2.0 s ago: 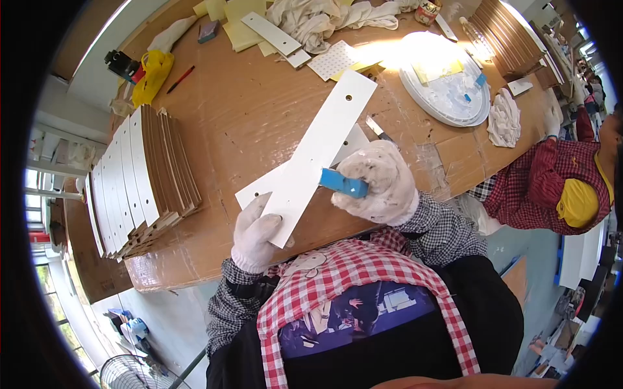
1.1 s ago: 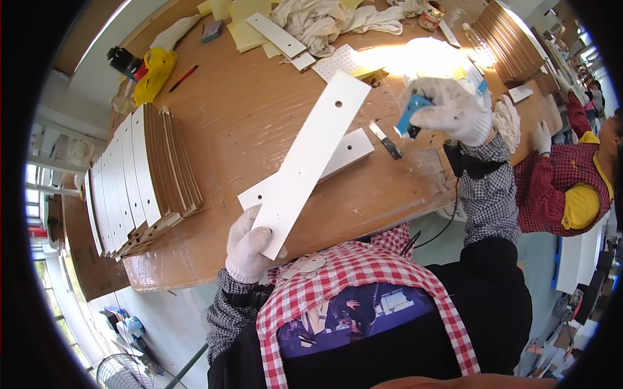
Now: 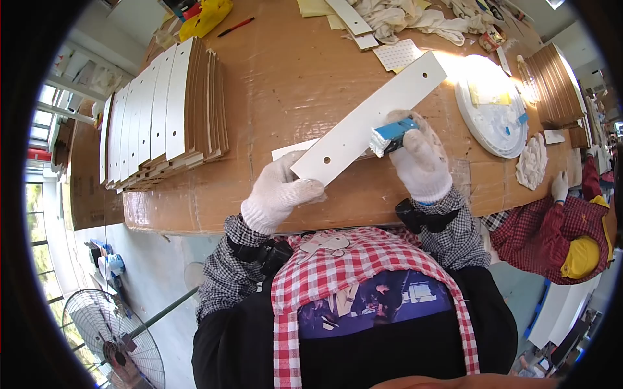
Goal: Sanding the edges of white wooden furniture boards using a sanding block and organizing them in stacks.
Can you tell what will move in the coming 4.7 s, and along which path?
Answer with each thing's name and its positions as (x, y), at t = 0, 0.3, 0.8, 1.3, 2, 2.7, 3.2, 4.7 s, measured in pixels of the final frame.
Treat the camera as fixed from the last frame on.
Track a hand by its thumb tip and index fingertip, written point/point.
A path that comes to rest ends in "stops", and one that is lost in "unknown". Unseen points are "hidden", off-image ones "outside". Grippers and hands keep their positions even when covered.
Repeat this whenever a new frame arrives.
blue hand-held scraper tool: (393, 135) (432, 149) (439, 153) (386, 168) (383, 176) (370, 167) (364, 162) (504, 99)
white board with two holes: (370, 117) (369, 127) (349, 142) (286, 165) (115, 122) (110, 116) (110, 125) (113, 138)
left hand: (320, 178)/(323, 157) (284, 164)/(287, 139) (280, 154)/(245, 124) (337, 184)/(311, 116) (132, 137)/(118, 139) (118, 137)/(108, 141) (120, 154)/(101, 161) (283, 199)/(263, 176)
right hand: (408, 133)/(391, 119) (458, 150)/(425, 122) (463, 150)/(432, 134) (416, 157)/(378, 143) (406, 168)/(376, 161) (393, 161)/(362, 152) (386, 153)/(355, 147) (500, 101)/(507, 99)

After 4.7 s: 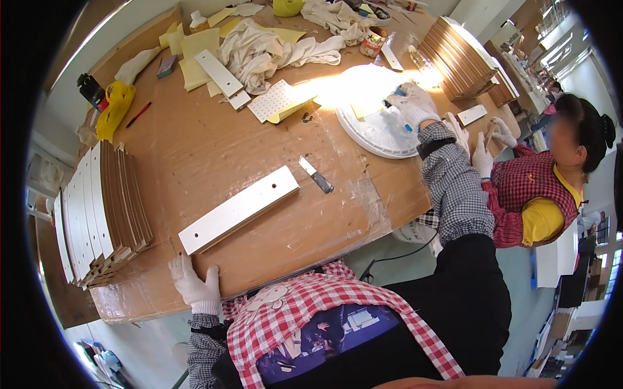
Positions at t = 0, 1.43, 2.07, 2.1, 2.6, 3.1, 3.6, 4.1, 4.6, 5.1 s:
blue hand-held scraper tool: (397, 95) (376, 103) (373, 107) (371, 108) (373, 120) (271, 150) (208, 193) (349, 163) (327, 203) (321, 210)
white board with two holes: (239, 208) (239, 208) (239, 208) (239, 208) (239, 208) (239, 208) (239, 208) (239, 208) (239, 208) (222, 197)
left hand: (209, 270)/(184, 254) (210, 269)/(187, 254) (213, 267)/(191, 253) (213, 267)/(191, 253) (210, 251)/(177, 228) (214, 245)/(193, 217) (215, 246)/(198, 220) (209, 248)/(183, 217) (227, 234)/(218, 204) (211, 227)/(209, 217)
right hand: (392, 99)/(401, 94) (375, 107)/(382, 99) (372, 113)/(382, 106) (370, 115)/(378, 108) (387, 115)/(376, 122) (293, 143)/(265, 149) (227, 182)/(207, 192) (370, 165)/(342, 166) (347, 196)/(320, 198) (337, 213)/(320, 198)

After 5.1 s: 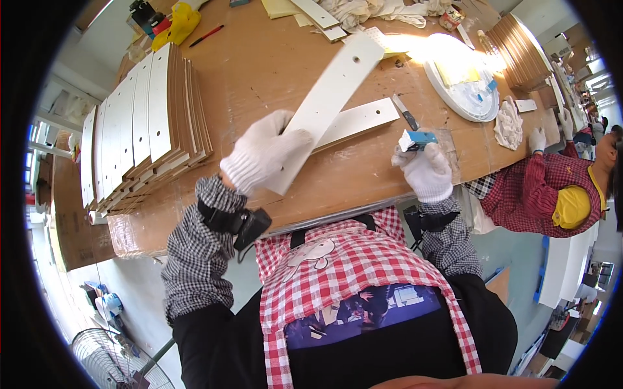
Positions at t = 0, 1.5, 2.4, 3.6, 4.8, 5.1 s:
blue hand-held scraper tool: (418, 140) (361, 92) (341, 86) (325, 231) (368, 151) (372, 153)
white board with two holes: (321, 109) (309, 151) (301, 149) (254, 127) (257, 123) (244, 113)
left hand: (305, 137)/(295, 131) (306, 190)/(306, 167) (298, 181)/(300, 161) (255, 143)/(258, 131) (266, 124)/(262, 120) (261, 118)/(256, 112)
right hand: (433, 145)/(418, 129) (359, 106)/(361, 84) (342, 100)/(344, 81) (331, 242)/(324, 226) (361, 169)/(367, 149) (382, 166)/(379, 139)

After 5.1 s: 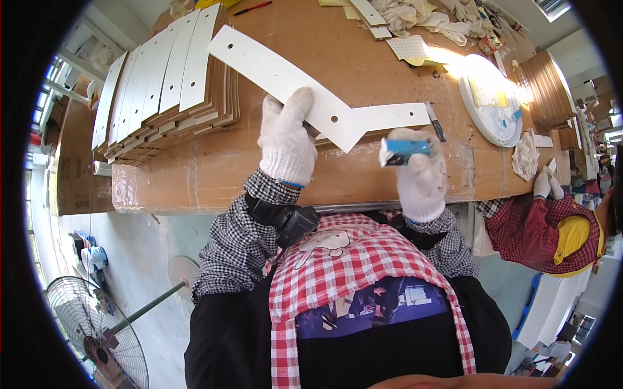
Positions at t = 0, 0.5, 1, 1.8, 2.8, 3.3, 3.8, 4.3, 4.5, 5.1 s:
blue hand-held scraper tool: (405, 150) (414, 134) (444, 97) (428, 108) (342, 178) (341, 171) (377, 122) (356, 157) (420, 100) (475, 101)
white board with two holes: (287, 84) (332, 109) (359, 137) (352, 121) (346, 94) (345, 86) (351, 91) (352, 98) (357, 108) (369, 135)
left hand: (304, 93)/(297, 86) (283, 102)/(316, 97) (276, 159)/(293, 162) (279, 159)/(304, 162) (295, 134)/(313, 134) (302, 129)/(323, 130) (301, 133)/(323, 137) (295, 135)/(319, 141) (294, 150)/(317, 155) (287, 180)/(293, 154)
right hand: (412, 163)/(414, 138) (433, 134)/(419, 116) (457, 95)/(438, 87) (422, 116)/(434, 100) (351, 178)/(351, 159) (335, 191)/(339, 169) (365, 138)/(375, 126) (351, 163)/(359, 148) (413, 106)/(421, 89) (490, 108)/(457, 90)

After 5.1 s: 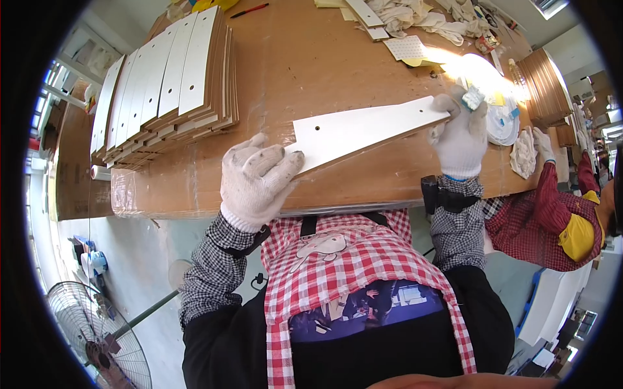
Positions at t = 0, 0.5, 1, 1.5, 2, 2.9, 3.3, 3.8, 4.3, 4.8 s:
blue hand-held scraper tool: (472, 100) (488, 138) (487, 143) (408, 146) (289, 129) (256, 111) (261, 121) (250, 103) (252, 122) (298, 75)
white board with two holes: (368, 136) (368, 154) (367, 154) (294, 161) (319, 182) (322, 182) (323, 181) (322, 177) (325, 180) (317, 176)
left hand: (287, 182)/(293, 155) (295, 165)/(247, 125) (297, 164)/(269, 127) (295, 172)/(286, 119) (339, 195)/(347, 168) (341, 198)/(340, 150) (340, 196)/(345, 164) (344, 199)/(338, 147) (339, 200)/(346, 170) (316, 185)/(331, 143)
right hand: (488, 107)/(455, 89) (504, 145)/(480, 121) (502, 149)/(480, 128) (423, 143)/(407, 137) (294, 161)/(259, 112) (262, 132)/(236, 87) (264, 143)/(247, 102) (249, 126)/(244, 70) (259, 149)/(242, 104) (306, 79)/(294, 48)

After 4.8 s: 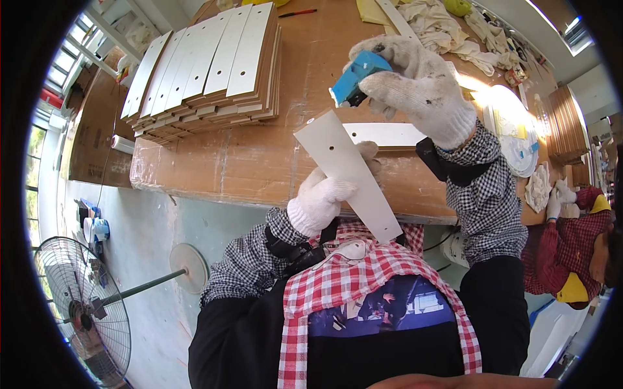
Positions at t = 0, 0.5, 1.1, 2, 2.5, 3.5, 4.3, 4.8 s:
blue hand-held scraper tool: (358, 79) (364, 90) (361, 104) (382, 155) (424, 177) (401, 115) (456, 181) (410, 208)
white board with two holes: (352, 177) (354, 178) (353, 178) (331, 156) (325, 145) (360, 144) (357, 114) (357, 107)
left hand: (353, 184)/(368, 149) (350, 184)/(366, 158) (346, 182)/(361, 160) (309, 132)/(325, 123) (289, 107)/(305, 103) (340, 99)/(351, 99) (324, 72)/(332, 72) (320, 70)/(326, 72)
right hand: (366, 84)/(356, 55) (368, 101)/(365, 69) (367, 122)/(363, 88) (383, 173)/(378, 145) (425, 197)/(419, 172) (405, 127)/(403, 98) (445, 193)/(464, 173) (408, 217)/(421, 197)

